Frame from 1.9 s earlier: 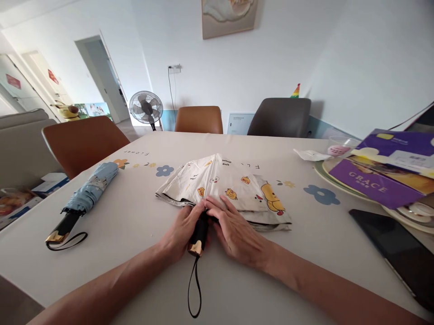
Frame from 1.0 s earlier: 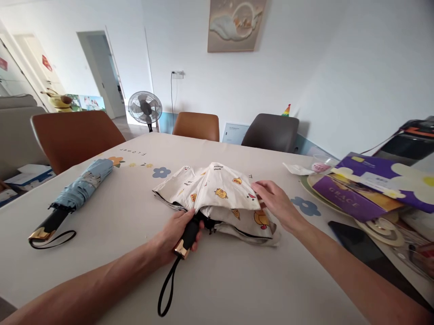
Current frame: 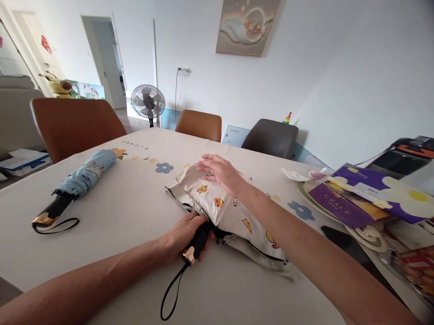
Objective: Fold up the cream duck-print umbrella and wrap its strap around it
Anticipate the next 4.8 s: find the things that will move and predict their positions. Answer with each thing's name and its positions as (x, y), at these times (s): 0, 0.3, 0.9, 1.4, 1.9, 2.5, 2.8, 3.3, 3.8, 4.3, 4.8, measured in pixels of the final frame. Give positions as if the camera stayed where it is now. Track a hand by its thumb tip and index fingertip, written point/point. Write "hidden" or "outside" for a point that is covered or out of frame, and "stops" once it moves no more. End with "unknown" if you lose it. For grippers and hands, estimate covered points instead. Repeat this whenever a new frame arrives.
cream duck-print umbrella: (216, 206) (214, 203) (212, 201) (213, 203) (215, 203) (226, 204) (226, 204) (224, 205) (221, 204) (222, 205) (217, 200)
left hand: (209, 214)/(208, 230) (210, 207)/(204, 222) (207, 204)/(209, 231) (211, 212)/(208, 233) (208, 213)/(204, 221) (220, 214)/(220, 229) (220, 214)/(220, 230) (219, 214)/(223, 233) (224, 212)/(219, 228) (221, 215)/(218, 230) (218, 212)/(216, 226)
right hand: (204, 161)/(201, 160) (218, 178)/(215, 165) (213, 218)/(198, 201) (215, 222)/(202, 198) (246, 222)/(245, 201) (274, 214)/(267, 218) (274, 209)/(274, 210) (242, 165)/(240, 170) (219, 170)/(216, 178) (220, 159)/(216, 152) (338, 262)/(362, 260)

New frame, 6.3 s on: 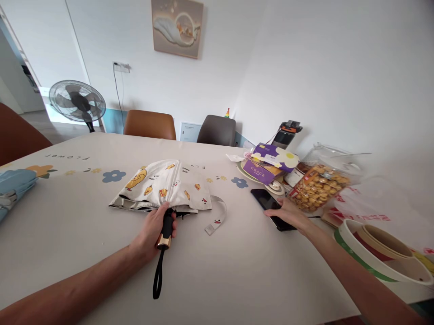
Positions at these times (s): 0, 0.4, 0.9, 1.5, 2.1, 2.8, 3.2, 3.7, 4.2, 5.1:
right hand: (266, 210)/(273, 199) (264, 198)/(273, 192) (203, 184)/(207, 187) (235, 191)/(225, 189) (292, 222)/(282, 219) (296, 198)/(283, 198) (294, 211)/(280, 213) (289, 211)/(277, 211) (291, 210)/(280, 212) (294, 212)/(281, 215)

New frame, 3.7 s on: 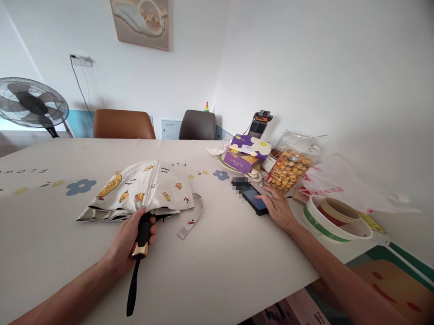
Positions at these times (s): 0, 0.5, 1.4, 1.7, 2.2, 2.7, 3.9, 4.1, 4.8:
right hand: (265, 195)/(256, 197) (267, 194)/(258, 197) (270, 196)/(260, 200) (270, 196)/(261, 201) (270, 198)/(261, 204) (273, 197)/(264, 204) (263, 174)/(257, 178) (269, 173)/(261, 180) (188, 182)/(189, 185)

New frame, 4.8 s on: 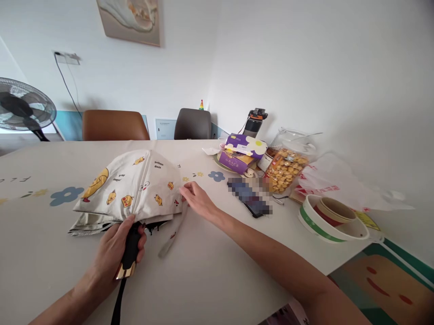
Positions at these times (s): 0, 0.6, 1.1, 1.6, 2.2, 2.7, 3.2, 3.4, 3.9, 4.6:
cream duck-print umbrella: (134, 197) (130, 199) (129, 201) (126, 204) (135, 202) (132, 202) (132, 203) (133, 204) (137, 203) (144, 196)
left hand: (140, 215)/(141, 230) (140, 214)/(140, 226) (135, 214)/(140, 227) (135, 217)/(140, 226) (140, 218)/(144, 228) (139, 219)/(146, 228) (143, 212)/(143, 228) (144, 213)/(144, 229) (147, 215)/(143, 232) (145, 224)/(142, 244)
right hand: (181, 187)/(182, 189) (162, 185)/(169, 188) (164, 181)/(164, 184) (25, 179)/(55, 183) (163, 176)/(158, 176) (132, 182)/(131, 186) (130, 189)/(130, 197) (133, 186)/(133, 185) (179, 167)/(179, 170) (172, 179)/(149, 190)

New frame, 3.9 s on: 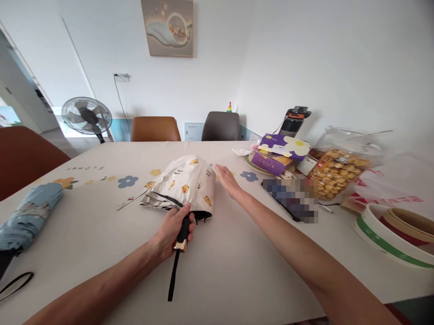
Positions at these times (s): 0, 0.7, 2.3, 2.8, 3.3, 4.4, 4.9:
cream duck-print umbrella: (184, 191) (192, 185) (148, 205) (177, 177) (182, 168) (188, 180) (184, 181)
left hand: (192, 202)/(189, 215) (199, 204)/(194, 221) (167, 224)/(170, 240) (181, 191)/(180, 207) (179, 186)/(185, 202) (176, 202)/(176, 203) (171, 195)/(170, 198)
right hand: (216, 164)/(213, 168) (212, 174)/(192, 182) (159, 211)/(167, 236) (167, 182)/(178, 199) (167, 184)/(170, 190) (189, 193)/(192, 196) (184, 196)/(187, 200)

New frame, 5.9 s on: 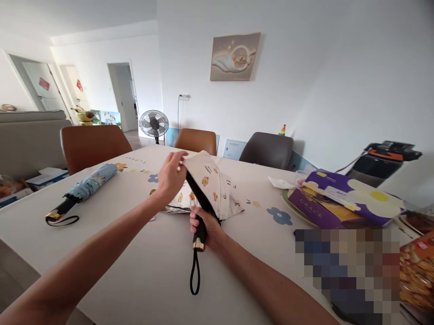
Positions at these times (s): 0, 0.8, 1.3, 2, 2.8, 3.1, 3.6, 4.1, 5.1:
cream duck-print umbrella: (199, 191) (194, 194) (194, 193) (189, 192) (191, 193) (189, 194) (187, 198) (187, 198) (200, 190)
left hand: (181, 168)/(189, 158) (163, 198)/(168, 191) (166, 192)/(165, 189) (156, 194)/(159, 189) (179, 208)/(191, 188) (185, 208)/(208, 199) (185, 208)/(197, 204) (184, 207)/(196, 204) (164, 204)/(164, 206)
right hand: (192, 207)/(195, 211) (190, 209)/(193, 213) (191, 208)/(194, 216) (199, 200)/(194, 210) (191, 207)/(194, 218) (187, 215)/(192, 225) (185, 210)/(185, 214) (185, 214)/(188, 219) (195, 208)/(198, 218)

